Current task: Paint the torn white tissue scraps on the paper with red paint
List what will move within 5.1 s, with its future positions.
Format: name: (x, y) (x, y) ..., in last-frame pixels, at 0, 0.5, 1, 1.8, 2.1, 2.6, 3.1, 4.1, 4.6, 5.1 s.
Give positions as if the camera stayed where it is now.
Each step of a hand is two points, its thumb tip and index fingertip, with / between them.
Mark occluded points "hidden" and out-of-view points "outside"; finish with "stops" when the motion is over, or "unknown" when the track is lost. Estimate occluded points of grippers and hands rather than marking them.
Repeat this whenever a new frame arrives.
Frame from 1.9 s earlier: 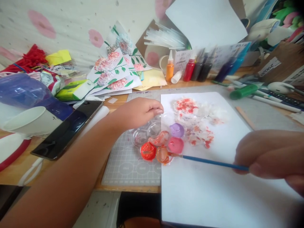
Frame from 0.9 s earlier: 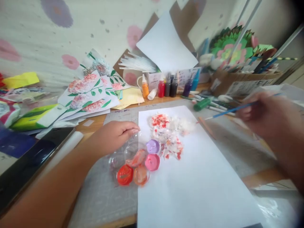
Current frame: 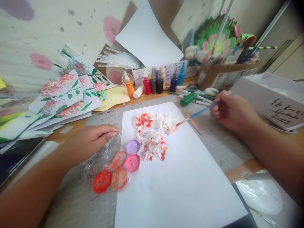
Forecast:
blue-handled paintbrush: (204, 110) (205, 111) (206, 110) (207, 109) (211, 102) (211, 102) (211, 80) (128, 158) (129, 163) (189, 79)
right hand: (218, 91)/(220, 100) (219, 92)/(221, 100) (221, 92)/(223, 100) (225, 90)/(226, 98) (228, 90)/(229, 96) (225, 90)/(225, 97) (234, 76)/(229, 81) (135, 159)/(128, 172) (132, 167)/(133, 176) (206, 73)/(195, 81)

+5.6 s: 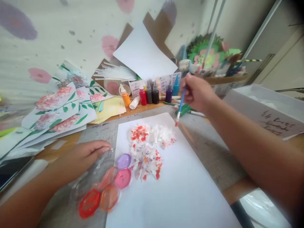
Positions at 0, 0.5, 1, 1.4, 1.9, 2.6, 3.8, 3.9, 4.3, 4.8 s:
blue-handled paintbrush: (182, 99) (172, 108) (161, 108) (162, 113) (164, 113) (161, 102) (153, 105) (148, 107) (147, 111) (147, 106)
left hand: (108, 148)/(110, 151) (107, 149)/(111, 154) (106, 151)/(111, 156) (105, 151)/(109, 156) (103, 152)/(109, 156) (103, 152)/(108, 155) (103, 153)/(107, 157) (102, 154)/(106, 157) (103, 154)/(107, 158) (105, 154)/(108, 159)
right hand: (184, 78)/(184, 88) (164, 89)/(169, 99) (153, 92)/(158, 98) (148, 104)/(159, 105) (148, 102)/(159, 103) (153, 86)/(159, 93) (139, 94)/(148, 98) (136, 92)/(145, 98) (133, 96)/(143, 101) (132, 92)/(142, 98)

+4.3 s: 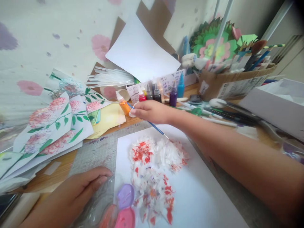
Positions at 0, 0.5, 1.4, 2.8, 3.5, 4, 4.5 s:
blue-handled paintbrush: (151, 124) (150, 118) (136, 131) (119, 156) (130, 157) (126, 179) (116, 227)
left hand: (103, 177)/(109, 177) (106, 178)/(110, 181) (109, 175)/(113, 179) (111, 176)/(114, 183) (111, 177)/(118, 180) (112, 174)/(118, 177) (111, 176)/(119, 171)
right hand: (133, 107)/(145, 112) (131, 103)/(143, 109) (116, 129)/(132, 128) (104, 164)/(126, 153) (112, 176)/(134, 161) unknown

